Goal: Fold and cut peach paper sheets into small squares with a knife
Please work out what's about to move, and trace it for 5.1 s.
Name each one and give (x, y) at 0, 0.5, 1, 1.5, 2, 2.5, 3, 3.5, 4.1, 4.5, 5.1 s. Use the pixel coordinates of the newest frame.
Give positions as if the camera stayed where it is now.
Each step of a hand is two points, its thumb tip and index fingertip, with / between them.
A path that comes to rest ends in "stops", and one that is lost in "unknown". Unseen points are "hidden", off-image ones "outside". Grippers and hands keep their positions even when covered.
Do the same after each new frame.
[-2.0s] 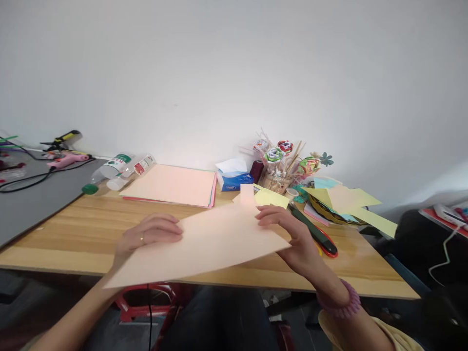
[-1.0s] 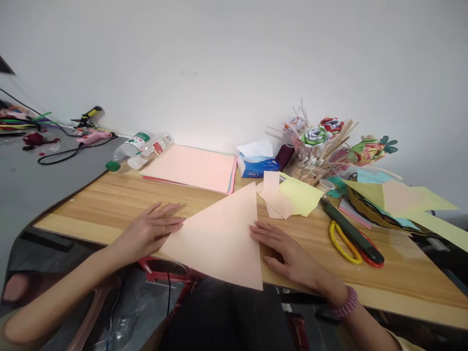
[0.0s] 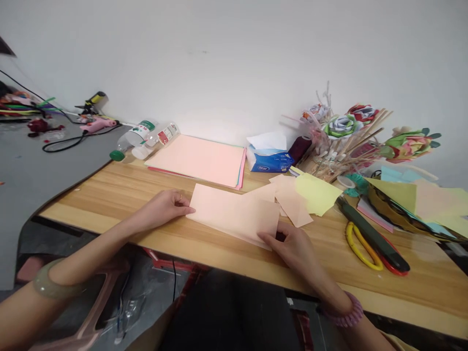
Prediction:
left hand: (195, 209)/(185, 215) (196, 209)/(188, 211) (197, 208)/(188, 211) (198, 209)/(187, 207) (197, 211)/(190, 211) (196, 211)/(192, 212) (196, 214)/(208, 213) (207, 224)/(207, 237) (219, 229)/(243, 236) (218, 229)/(241, 240) (218, 235)/(243, 242)
right hand: (260, 230)/(268, 241) (260, 234)/(269, 246) (264, 236)/(263, 240) (268, 238)/(275, 253) (268, 239)/(275, 252) (267, 240)/(275, 252) (268, 239)/(276, 251) (267, 234)/(275, 245) (266, 234)/(271, 242) (266, 235)/(271, 239) (236, 281)/(246, 242)

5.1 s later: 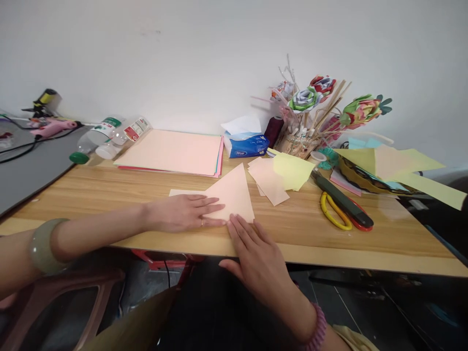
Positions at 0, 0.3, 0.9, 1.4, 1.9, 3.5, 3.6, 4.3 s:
peach paper sheet: (229, 198) (228, 198) (219, 201) (217, 201) (215, 202) hidden (212, 180) (216, 189)
dark green utility knife: (344, 201) (344, 201) (344, 201) (344, 201) (344, 201) (339, 193) (335, 191) (330, 247)
left hand: (201, 223)/(225, 225) (195, 223)/(223, 224) (152, 228)/(182, 220) (146, 225)/(175, 211) (143, 229)/(174, 226) unknown
right hand: (219, 261)/(227, 224) (224, 253)/(230, 222) (235, 252)/(239, 222) (215, 270)/(230, 221) (221, 260)/(237, 216) (339, 206)/(347, 196) (332, 204)/(340, 194) (339, 265)/(331, 231)

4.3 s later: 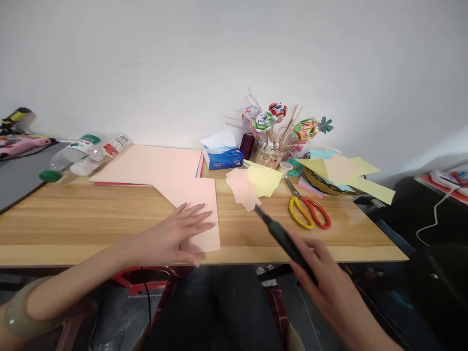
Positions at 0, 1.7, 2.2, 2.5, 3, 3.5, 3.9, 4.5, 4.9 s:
dark green utility knife: (287, 242) (246, 295) (246, 293) (248, 295) (250, 294) (251, 295) (251, 292) (250, 286) (248, 282)
left hand: (201, 256)/(215, 224) (216, 237)/(194, 239) (217, 240)/(196, 240) (213, 258)/(198, 248) (221, 242)/(219, 216) stops
right hand: (295, 257)/(288, 228) (281, 327)/(254, 292) (281, 325)/(255, 288) (279, 325)/(255, 289) (272, 325)/(253, 288) (271, 326)/(254, 289) (272, 320)/(254, 286) (269, 314)/(253, 281) (267, 311)/(251, 278)

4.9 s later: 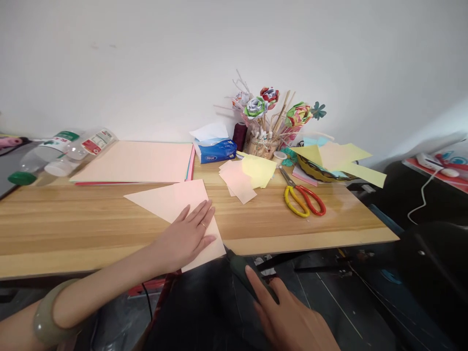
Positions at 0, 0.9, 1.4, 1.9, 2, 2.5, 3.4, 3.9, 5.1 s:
peach paper sheet: (181, 200) (182, 200) (182, 201) (181, 200) (182, 200) (182, 201) (181, 201) (190, 222) (192, 222)
dark green utility knife: (246, 275) (244, 266) (244, 264) (240, 259) (241, 258) (239, 253) (235, 237) (236, 238) (231, 224)
left hand: (217, 236)/(215, 210) (217, 236)/(214, 210) (217, 236)/(214, 210) (216, 235)/(214, 209) (216, 235)/(215, 209) (216, 235)/(214, 209) (216, 235)/(214, 209) (202, 209)/(208, 191) (203, 209)/(208, 194)
right hand: (266, 301)/(249, 270) (265, 294)/(249, 263) (260, 290)/(246, 257) (257, 281)/(244, 251) (257, 280)/(244, 251) (254, 273)/(240, 245) (247, 259)/(237, 233) (250, 257)/(238, 233) (248, 243)/(233, 220)

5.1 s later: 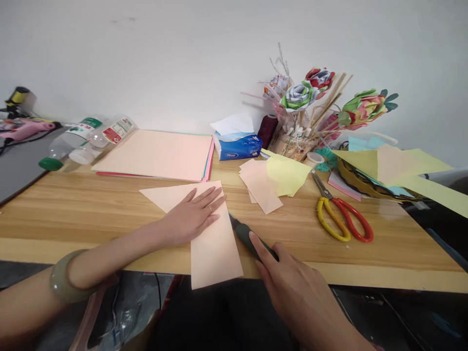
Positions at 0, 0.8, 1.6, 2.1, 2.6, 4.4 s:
peach paper sheet: (206, 228) (207, 229) (207, 231) (207, 231) (207, 232) (204, 216)
dark green utility knife: (250, 239) (242, 216) (237, 198) (234, 190) (236, 169) (244, 187)
right hand: (269, 265)/(253, 234) (260, 244)/(246, 219) (255, 228)/(241, 205) (250, 218)/(239, 198) (246, 193)/(242, 177) (382, 181)/(388, 176)

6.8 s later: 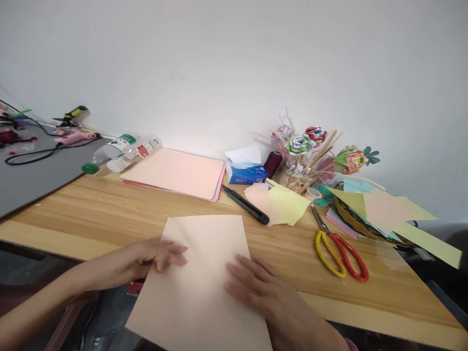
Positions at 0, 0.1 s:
right hand: (253, 320)/(224, 288) (253, 301)/(230, 280)

